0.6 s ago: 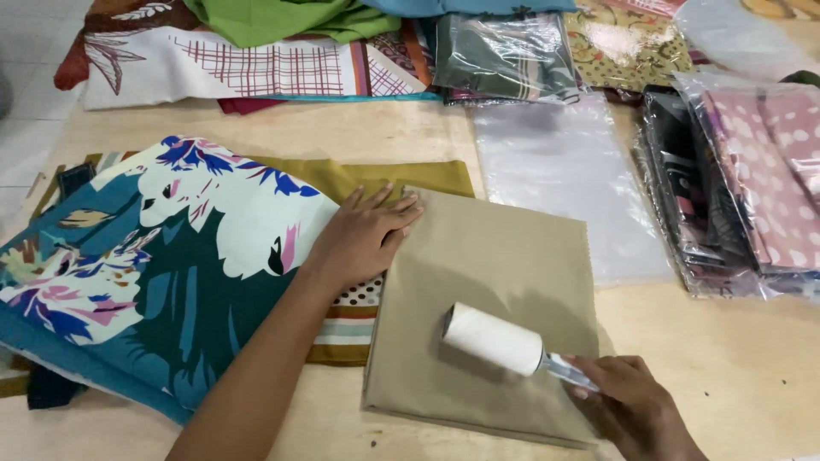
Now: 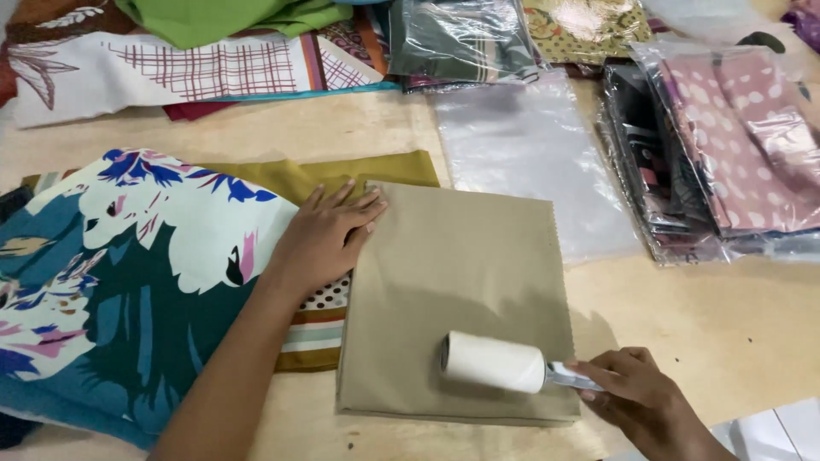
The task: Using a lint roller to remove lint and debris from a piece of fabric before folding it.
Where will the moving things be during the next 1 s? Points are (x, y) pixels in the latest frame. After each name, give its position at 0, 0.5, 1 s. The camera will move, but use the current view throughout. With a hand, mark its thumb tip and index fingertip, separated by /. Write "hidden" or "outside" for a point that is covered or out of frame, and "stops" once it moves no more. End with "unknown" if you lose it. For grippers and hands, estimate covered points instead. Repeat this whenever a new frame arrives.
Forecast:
white lint roller: (509, 365) (547, 359) (561, 393)
right hand: (588, 395)/(567, 367) (622, 395)/(603, 366) (641, 398)/(617, 377)

